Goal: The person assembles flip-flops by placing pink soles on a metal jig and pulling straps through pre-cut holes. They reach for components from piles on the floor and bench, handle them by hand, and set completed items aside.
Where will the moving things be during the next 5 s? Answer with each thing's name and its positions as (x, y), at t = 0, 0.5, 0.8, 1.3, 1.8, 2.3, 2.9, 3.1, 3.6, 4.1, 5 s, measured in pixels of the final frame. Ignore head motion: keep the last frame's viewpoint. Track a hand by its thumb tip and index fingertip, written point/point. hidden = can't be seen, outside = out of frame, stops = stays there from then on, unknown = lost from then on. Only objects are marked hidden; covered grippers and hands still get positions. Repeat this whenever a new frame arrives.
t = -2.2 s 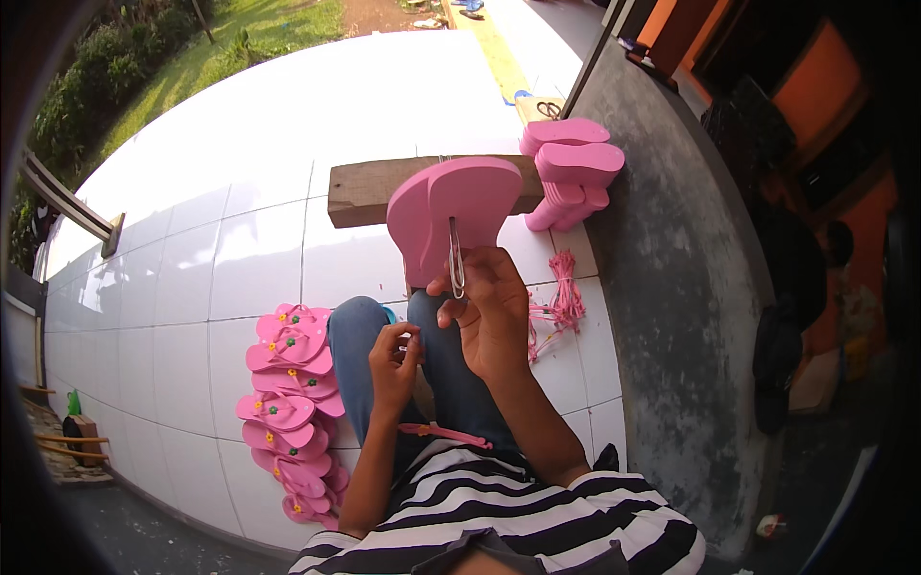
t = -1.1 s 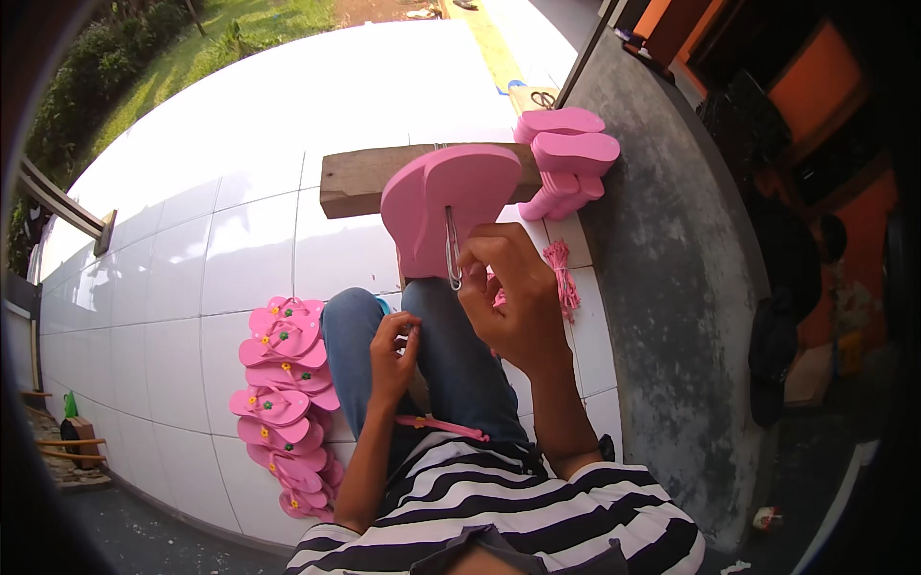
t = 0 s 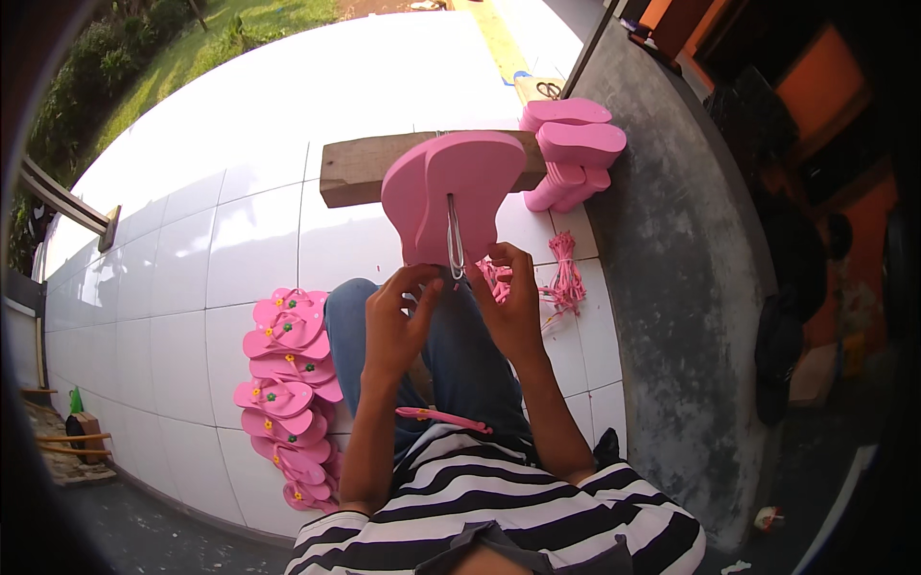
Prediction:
pink flip-flop sole: (468, 193) (468, 193) (468, 193) (468, 193) (468, 193) (468, 193) (475, 209) (471, 222) (478, 223) (514, 424) (454, 330)
pink strap with green flower: (473, 321) (466, 337) (452, 358) (446, 354) (465, 366) (457, 304) (465, 310) (468, 309) (466, 320) (459, 477) (501, 442)
left hand: (440, 284)/(436, 274) (462, 323)/(456, 316) (446, 328)/(449, 309) (454, 378)/(453, 362) (463, 383)/(456, 377) (413, 163)/(408, 130) (460, 198)/(453, 169) (445, 220)/(430, 196) (466, 208)/(479, 202) (519, 434)/(509, 395) (436, 320)/(435, 302)
right hand: (478, 271)/(492, 250) (476, 352)/(466, 345) (472, 359)/(458, 352) (448, 394)/(444, 368) (469, 372)/(465, 353) (459, 283)/(470, 267) (461, 269)/(457, 249) (457, 264)/(452, 242) (455, 237)/(451, 180) (465, 424)/(477, 381) (474, 381)/(478, 362)

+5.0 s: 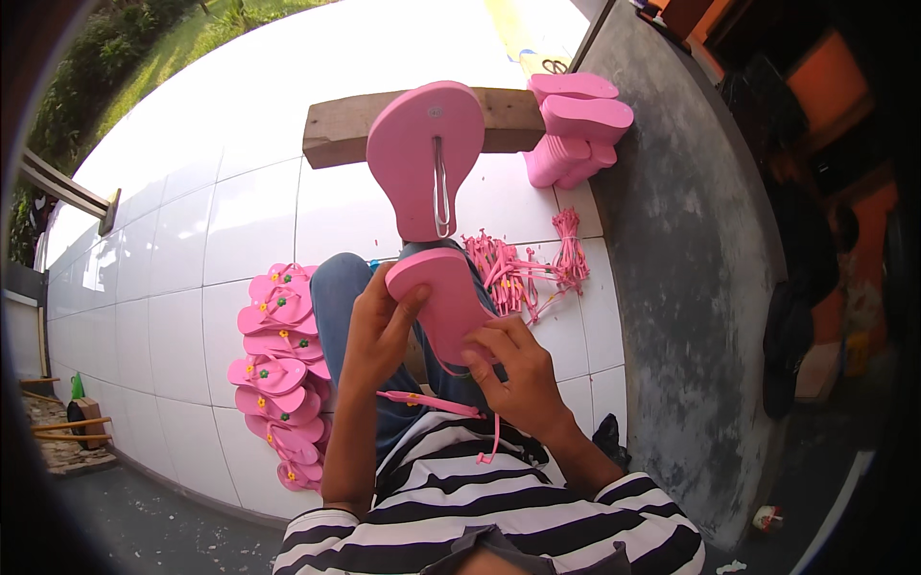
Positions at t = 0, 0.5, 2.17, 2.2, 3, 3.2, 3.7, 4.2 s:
pink flip-flop sole: (446, 302) (420, 280) (406, 165) (406, 165) (408, 167) (409, 172) (406, 187) (422, 237)
pink strap with green flower: (494, 424) hidden (446, 323) (456, 325) (446, 230) (437, 234) (439, 218) hidden
left hand: (426, 290)/(425, 272) (448, 302)/(393, 267) (436, 324)/(434, 313) (444, 324)/(442, 313) (376, 149)/(353, 108) (396, 142)/(383, 116) (372, 153)/(380, 144) (430, 209)/(399, 185)
right hand: (466, 358)/(470, 337) (460, 273)/(470, 247) (457, 325)/(461, 301) (456, 330)/(463, 306) (466, 229)/(446, 266) (452, 242)/(439, 271) (457, 225)/(434, 244) (462, 198)/(439, 171)

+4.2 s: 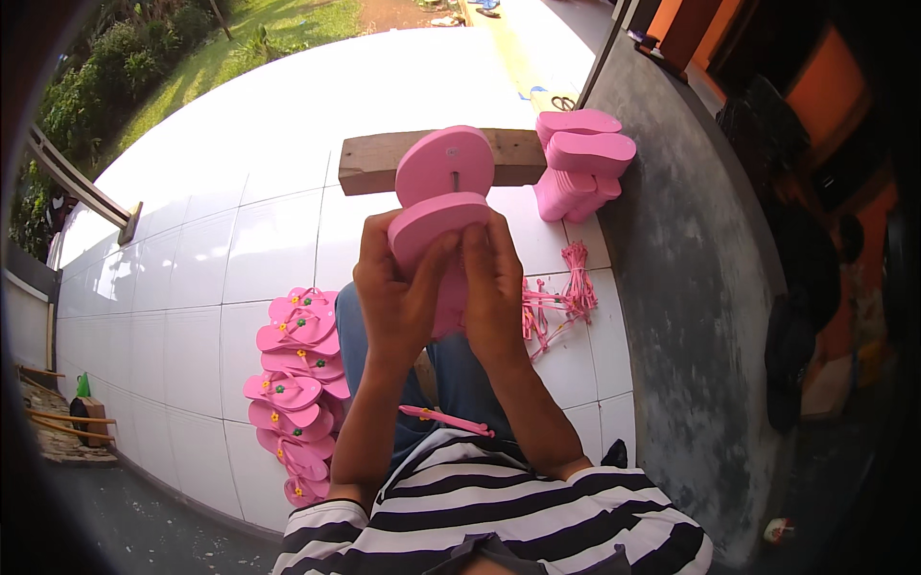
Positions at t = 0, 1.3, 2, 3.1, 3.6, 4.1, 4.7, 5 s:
pink flip-flop sole: (442, 256) (586, 367) (580, 356) stops
pink flip-flop sole: (445, 170) (445, 170) (445, 170) (445, 170) (441, 190) (450, 217) (478, 379) (452, 318)
pink strap with yellow flower: (443, 418) (440, 431) (442, 345) (489, 290) (495, 271) (462, 249) (468, 358) (473, 357)
left hand: (448, 235)/(422, 214) (457, 438)/(455, 429) (434, 324)/(431, 304) (381, 266)/(371, 245) (446, 161)/(434, 146) (457, 218)/(447, 196) (486, 376)/(454, 362) (454, 331)/(435, 307)
right hand: (476, 226)/(456, 203) (585, 382)/(582, 382) (464, 348)/(454, 337) (487, 259)/(480, 245) (463, 259)/(464, 249) (477, 235)/(501, 212) (475, 383)/(493, 353) (454, 359)/(479, 320)

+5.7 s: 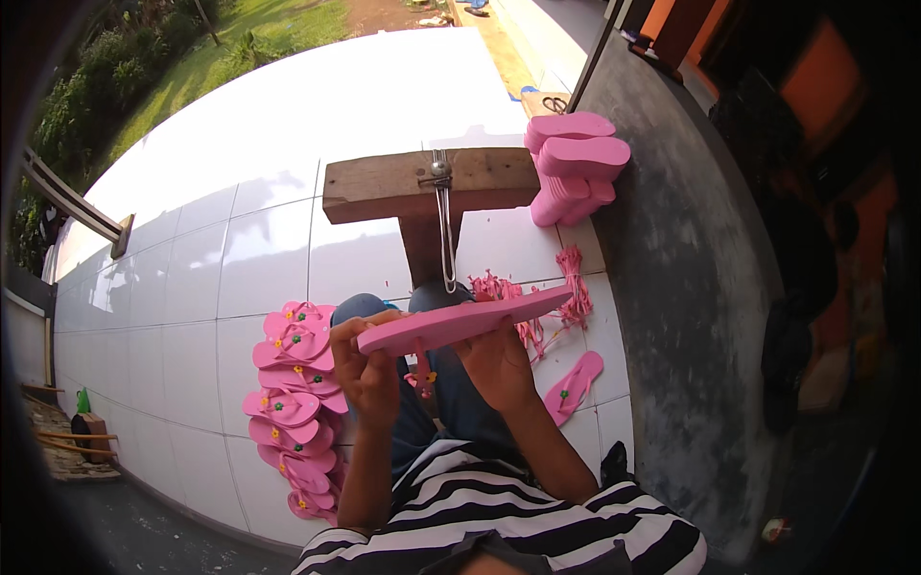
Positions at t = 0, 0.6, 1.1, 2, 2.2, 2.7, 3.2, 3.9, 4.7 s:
pink flip-flop sole: (465, 321) (471, 317) (488, 264) (462, 211) (462, 211) (462, 211) (462, 211) (467, 210) (471, 256)
pink strap with yellow flower: (422, 371) (451, 356) (485, 338) (449, 333) (458, 319) (466, 344) (467, 323) (460, 317) hidden
left hand: (378, 345)/(365, 324) (445, 325)/(435, 314) (457, 289)/(442, 270) (446, 364)/(444, 356) (412, 358)/(416, 354) (465, 347)/(464, 340) (479, 300)/(464, 291) (447, 174)/(439, 164) (445, 265)/(440, 234)
right hand: (510, 317)/(485, 304) (466, 331)/(481, 304) (478, 291)/(513, 238) (457, 359)/(456, 349) (486, 348)/(478, 346) (480, 345)/(469, 317) (492, 304)/(491, 288) (456, 307)/(470, 294) (455, 298)/(468, 276)

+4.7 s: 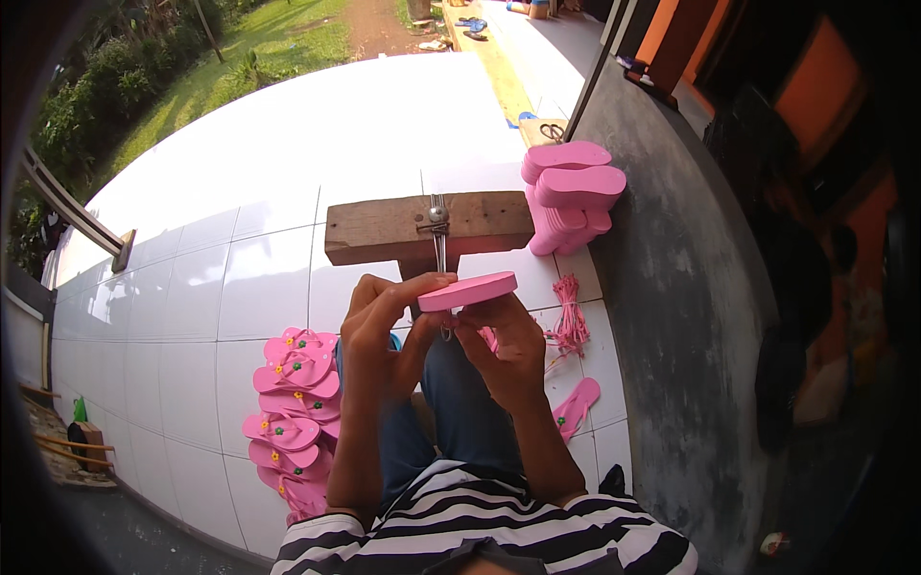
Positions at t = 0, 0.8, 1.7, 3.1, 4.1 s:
pink flip-flop sole: (468, 295) (464, 337) (481, 414) (437, 359) (419, 248)
pink strap with yellow flower: hidden (440, 446) (453, 476) hidden (411, 389)
left hand: (442, 309)/(438, 280) (445, 314)/(463, 300) (470, 396)/(471, 395) (462, 380)/(412, 359) (411, 280)/(351, 258)
right hand: (452, 336)/(464, 316) (447, 331)/(444, 292) (464, 411)/(489, 364) (467, 357)/(471, 329) (435, 310)/(473, 282)

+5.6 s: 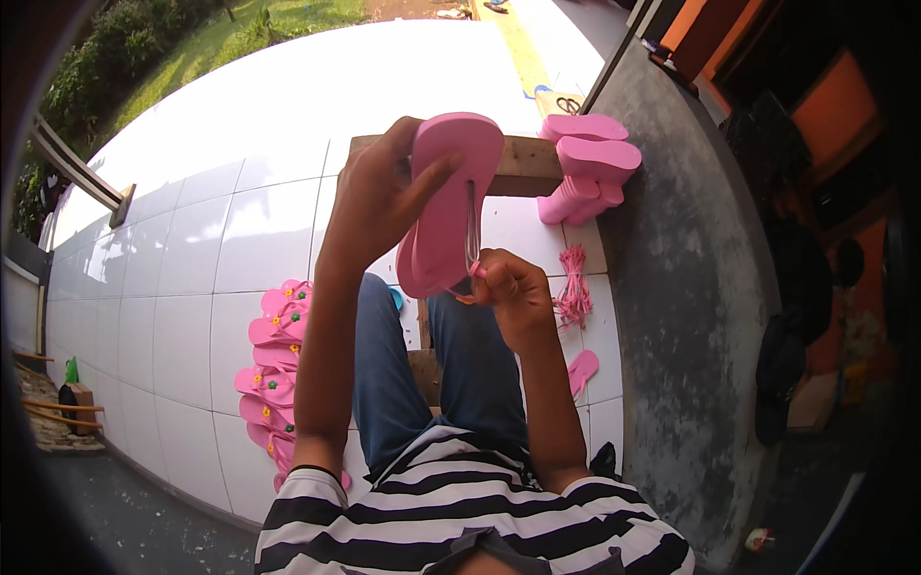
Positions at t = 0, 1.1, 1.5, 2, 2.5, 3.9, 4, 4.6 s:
pink flip-flop sole: (448, 201) (452, 249) (449, 271) (450, 309) (462, 254) (459, 263) (458, 245) (446, 205)
pink strap with yellow flower: (472, 280) (464, 327) hidden hidden hidden hidden (458, 323) (480, 237)
left hand: (455, 160)/(438, 145) (448, 221)/(435, 198) (443, 258)/(426, 236) (459, 292)/(431, 275) (467, 256)/(463, 236) (466, 246)/(441, 231) (464, 217)/(443, 201) (446, 182)/(435, 165)
right hand: (494, 266)/(471, 290) (489, 220)/(465, 198) (475, 256)/(464, 236) (470, 297)/(474, 262) (480, 251)/(458, 223) (474, 289)/(480, 235) (475, 264)/(475, 210) (482, 244)/(484, 221)

